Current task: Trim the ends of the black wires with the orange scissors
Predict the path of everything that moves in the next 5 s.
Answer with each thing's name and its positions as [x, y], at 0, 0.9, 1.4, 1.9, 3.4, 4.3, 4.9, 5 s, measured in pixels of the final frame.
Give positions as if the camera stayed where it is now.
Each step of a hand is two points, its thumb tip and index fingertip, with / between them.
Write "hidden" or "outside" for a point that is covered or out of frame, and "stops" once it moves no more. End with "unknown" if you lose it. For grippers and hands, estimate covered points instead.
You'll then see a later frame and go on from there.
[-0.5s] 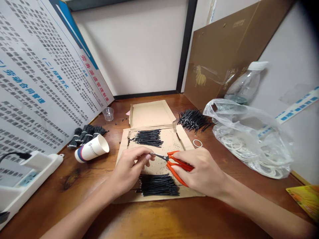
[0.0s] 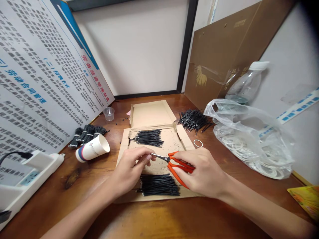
right hand: [174, 163]/[173, 165] [175, 163]/[173, 166] [175, 164]/[174, 166] [176, 162]/[173, 164] [174, 165]/[174, 167] [173, 164]/[174, 167] [175, 166]/[178, 171] [174, 165]/[175, 169]

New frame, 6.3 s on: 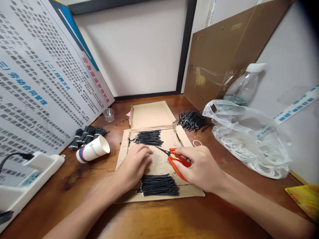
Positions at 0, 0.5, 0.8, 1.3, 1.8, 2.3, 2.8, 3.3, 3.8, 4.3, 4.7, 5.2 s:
short black wire: hidden hidden [163, 175] [153, 155] stops
left hand: [151, 157]/[153, 158] [158, 171]/[160, 174] [158, 174]/[160, 180] [150, 155]/[152, 158] stops
right hand: [174, 157]/[174, 160] [175, 155]/[174, 157] [177, 153]/[175, 150] [174, 160]/[173, 158] [174, 162]/[171, 161] [174, 163]/[173, 164] [175, 163]/[174, 164] [175, 163]/[177, 168] [175, 163]/[174, 165] [175, 165]/[175, 167] [175, 163]/[175, 167] [173, 160]/[176, 166]

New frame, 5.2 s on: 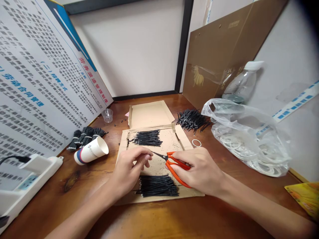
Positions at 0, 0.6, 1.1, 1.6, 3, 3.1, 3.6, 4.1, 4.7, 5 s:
short black wire: hidden hidden hidden hidden [154, 156] [152, 155] [148, 152] [149, 153] [147, 157] [147, 157]
left hand: [149, 155]/[153, 159] [145, 157]/[150, 157] [149, 161]/[156, 156] [151, 163]/[157, 156] [149, 156]/[154, 156] [147, 155]/[156, 154] [147, 153]/[152, 155] [148, 156]/[156, 152] [149, 156]/[146, 160] [151, 156]/[146, 159]

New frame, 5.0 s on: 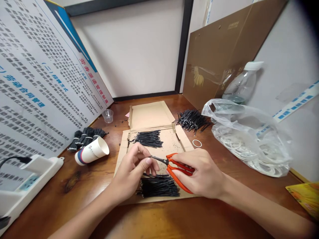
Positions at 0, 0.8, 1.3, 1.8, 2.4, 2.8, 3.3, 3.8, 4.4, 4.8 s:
short black wire: hidden hidden hidden hidden hidden hidden [161, 175] [157, 164] [151, 155] [150, 154]
left hand: [152, 157]/[146, 160] [152, 156]/[147, 160] [153, 156]/[150, 160] [151, 159]/[155, 163] [150, 163]/[154, 169] [151, 164]/[155, 162] [157, 173]/[160, 176] [150, 166]/[153, 171] [149, 157]/[155, 159] [149, 156]/[155, 160]
right hand: [175, 166]/[170, 164] [176, 164]/[171, 162] [175, 164]/[172, 165] [175, 161]/[172, 162] [174, 159]/[172, 159] [174, 159]/[172, 160] [174, 160]/[173, 161] [174, 161]/[173, 160] [175, 162]/[172, 161] [175, 164]/[174, 164]

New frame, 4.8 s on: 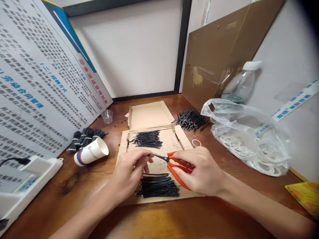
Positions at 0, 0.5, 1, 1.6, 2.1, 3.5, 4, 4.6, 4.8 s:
short black wire: [150, 155] [150, 155] [150, 155] [150, 156] [150, 156] [149, 155] [146, 155] [146, 152] [144, 150]
left hand: [149, 156]/[154, 160] [150, 157]/[156, 161] [150, 158]/[155, 160] [151, 159]/[153, 161] [150, 158]/[152, 160] [149, 156]/[153, 159] [143, 152]/[145, 155] [141, 150]/[145, 154] [141, 152]/[145, 151]
right hand: [174, 164]/[173, 164] [174, 163]/[172, 164] [174, 165]/[171, 164] [175, 164]/[172, 165] [175, 164]/[177, 168] [175, 163]/[176, 166] [170, 161]/[175, 166] [172, 163]/[177, 170] [173, 161]/[174, 164]

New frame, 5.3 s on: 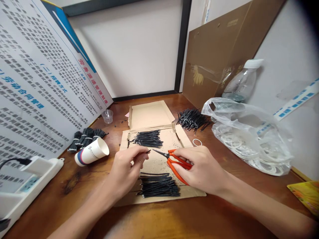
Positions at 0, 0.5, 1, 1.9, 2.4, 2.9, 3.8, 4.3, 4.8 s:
short black wire: [147, 152] [152, 164] hidden hidden hidden hidden hidden hidden hidden
short black wire: hidden hidden hidden [159, 176] [153, 160] [149, 154] [151, 156] [154, 165] hidden
left hand: [145, 154]/[150, 154] [148, 161]/[152, 161] [150, 161]/[156, 160] [153, 172]/[155, 176] [149, 162]/[152, 165] [148, 156]/[152, 159] [148, 157]/[152, 160] [149, 161]/[151, 164] [150, 162]/[156, 166]
right hand: [173, 160]/[175, 163] [173, 154]/[179, 161] [174, 155]/[181, 162] [174, 155]/[181, 162] [174, 157]/[180, 163] [174, 162]/[175, 164] [174, 158]/[176, 164] [173, 158]/[174, 163] [173, 157]/[172, 158]

